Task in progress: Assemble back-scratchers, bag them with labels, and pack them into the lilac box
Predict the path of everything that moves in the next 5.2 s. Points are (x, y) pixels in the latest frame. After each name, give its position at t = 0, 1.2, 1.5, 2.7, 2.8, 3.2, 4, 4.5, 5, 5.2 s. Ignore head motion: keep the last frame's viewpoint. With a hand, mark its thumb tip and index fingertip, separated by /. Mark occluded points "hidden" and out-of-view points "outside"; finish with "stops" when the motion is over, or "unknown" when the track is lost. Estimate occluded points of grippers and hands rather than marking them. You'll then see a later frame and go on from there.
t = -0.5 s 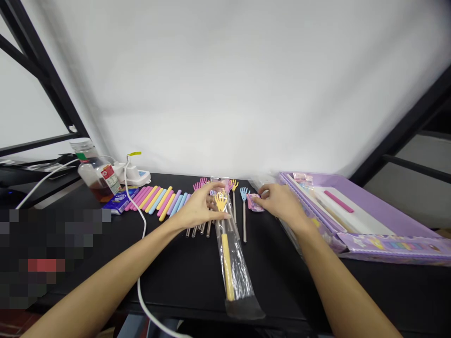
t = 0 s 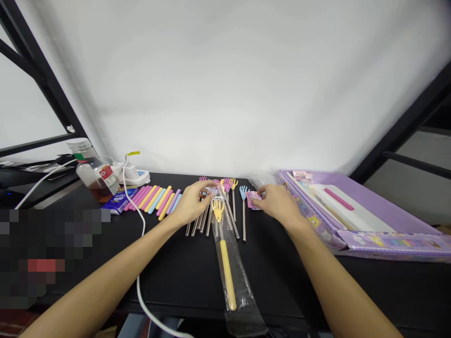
yellow back-scratcher in clear sleeve: (229, 259) (230, 265) (231, 265) (231, 267) (231, 267) (232, 268) (252, 226) (335, 193) (325, 206) (325, 206)
small pink label: (253, 199) (224, 189) (225, 188) (223, 190) (223, 193) (222, 199) (215, 169) (322, 152) hidden hidden
left hand: (215, 194)/(220, 187) (220, 199)/(225, 178) (220, 200)/(228, 179) (222, 199)/(228, 181) (221, 198)/(227, 181) (228, 203)/(227, 190) (223, 179)/(213, 163) (295, 189)/(297, 188) (278, 189)/(280, 194) (253, 187)/(254, 193)
right hand: (256, 199)/(257, 195) (239, 188)/(231, 188) (242, 186)/(232, 185) (231, 197)/(221, 192) (230, 198)/(220, 194) (235, 190)/(235, 185) (232, 201)/(235, 193) (323, 181)/(327, 173) (313, 182)/(310, 182) (282, 183)/(279, 182)

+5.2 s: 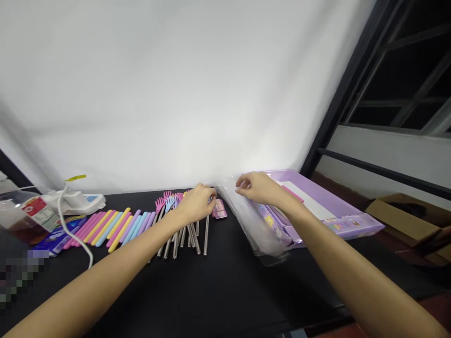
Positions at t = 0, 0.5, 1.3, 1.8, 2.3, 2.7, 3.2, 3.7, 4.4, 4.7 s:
telescopic metal rod with yellow claw: hidden (191, 216) (202, 195) (206, 198) (202, 204) (201, 204) (200, 204) (210, 194) (212, 194) (208, 198)
yellow handle grip: (121, 233) (121, 233) (121, 233) (121, 233) (121, 233) (121, 233) (114, 241) (153, 213) (151, 212) (147, 214)
left hand: (213, 197)/(216, 203) (169, 209)/(177, 210) (154, 206)/(158, 208) (129, 219)/(136, 214) (125, 224)/(136, 213) (122, 225)/(136, 214) (124, 223)/(133, 214) (163, 211)/(170, 210) (167, 209)/(174, 205) (166, 211)/(171, 209)
right hand: (239, 189)/(236, 188) (195, 216)/(198, 214) (196, 191)/(198, 196) (205, 185)/(202, 195) (199, 188)/(195, 202) (198, 187)/(195, 202) (197, 187)/(194, 203) (214, 177)/(207, 193) (213, 180)/(221, 198) (207, 183)/(217, 204)

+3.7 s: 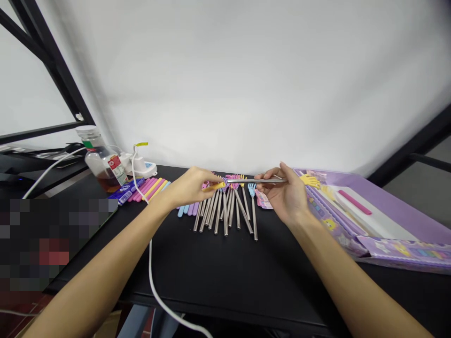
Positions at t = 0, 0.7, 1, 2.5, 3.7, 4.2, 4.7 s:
telescopic metal rod with yellow claw: (272, 180) (271, 181) (268, 184) (265, 191) (268, 179) (259, 199) (255, 194)
yellow handle grip: (213, 187) (217, 185) (214, 186) (217, 196) (225, 184) (222, 187) (221, 186)
left hand: (219, 187)/(223, 188) (228, 186)/(232, 183) (228, 187)/(228, 186) (200, 158)/(224, 170) (228, 189)/(234, 184) (223, 190)/(230, 188) (226, 188)/(230, 187)
right hand: (278, 162)/(270, 178) (274, 166)/(283, 187) (269, 168)/(278, 192) (258, 174)/(269, 199) (271, 160)/(271, 177) (265, 202)/(265, 213) (255, 196)/(263, 210)

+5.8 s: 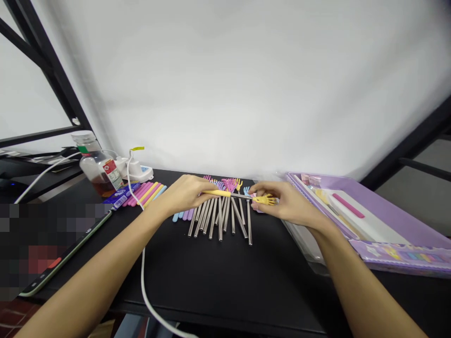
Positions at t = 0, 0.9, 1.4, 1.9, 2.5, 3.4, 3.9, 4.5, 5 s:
telescopic metal rod with yellow claw: (249, 197) (248, 184) (280, 174) (284, 174) (272, 173) (268, 175) (256, 177) (255, 185) (259, 172)
yellow handle grip: (216, 192) (187, 183) (172, 178) (171, 179) (164, 178) (178, 189) (173, 180) (195, 184) (176, 172)
left hand: (219, 196)/(220, 196) (234, 192)/(232, 190) (199, 179)/(197, 180) (201, 178)/(197, 178) (191, 178)/(188, 177) (221, 183)/(220, 184) (215, 183)/(212, 179) (234, 189)/(233, 184) (173, 169)/(172, 172)
right hand: (252, 202)/(251, 198) (246, 179)/(246, 185) (311, 169)/(307, 171) (329, 158)/(316, 167) (328, 165)/(320, 167) (291, 163)/(293, 173) (271, 174)/(274, 176) (247, 183)/(249, 191) (340, 169)/(348, 174)

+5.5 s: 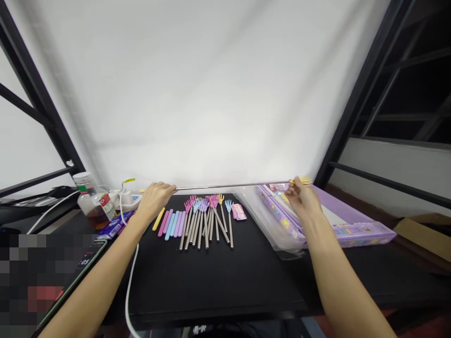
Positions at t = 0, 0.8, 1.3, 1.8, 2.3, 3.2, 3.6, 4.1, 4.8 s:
telescopic metal rod with yellow claw: (240, 185) (245, 185) (236, 183) (227, 183) (225, 194) (207, 175) (216, 173) (207, 187) (214, 209)
yellow handle grip: (149, 190) (145, 189) (142, 189) (184, 198) (192, 203) (210, 213) (220, 207) (229, 199) (243, 205)
clear plastic sleeve: hidden hidden hidden hidden hidden (196, 186) (203, 198) (188, 195) (170, 191)
left hand: (176, 192)/(175, 194) (175, 189)/(173, 193) (168, 189)/(166, 195) (212, 190)/(211, 190) (214, 203)/(215, 196) (212, 189)/(217, 194) (206, 188)/(206, 186) (194, 190)/(193, 185) (199, 195)/(187, 182)
right hand: (291, 177)/(294, 181) (294, 171)/(300, 183) (289, 169)/(291, 181) (223, 181)/(226, 187) (246, 182)/(247, 187) (215, 204)/(211, 205) (215, 200)/(213, 203) (224, 193)/(229, 204) (235, 209)/(236, 212)

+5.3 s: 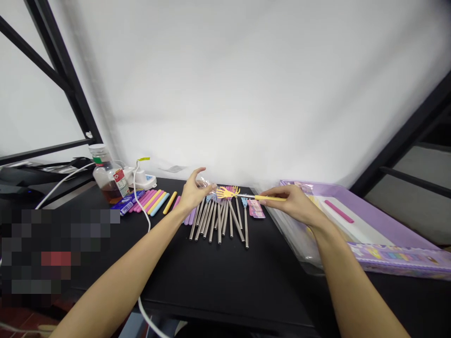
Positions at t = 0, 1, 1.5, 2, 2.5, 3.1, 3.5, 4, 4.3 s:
telescopic metal rod with yellow claw: (235, 194) (229, 191) (219, 187) (204, 179) (204, 162) (204, 163) (205, 166) (213, 170) (218, 190)
yellow handle grip: (271, 198) (263, 198) (247, 199) (233, 198) (227, 190) (225, 189) (224, 190) (234, 205) (238, 225)
clear plastic sleeve: (185, 174) (192, 176) (196, 178) (190, 168) (209, 168) (211, 171) (212, 175) (220, 179) (233, 209)
right hand: (260, 201)/(257, 199) (255, 200)/(251, 196) (237, 199)/(244, 198) (242, 209)/(242, 202) (232, 208)/(254, 203) (235, 203)/(255, 202) (244, 212)/(243, 206) (238, 208)/(249, 200) (242, 229)/(249, 211)

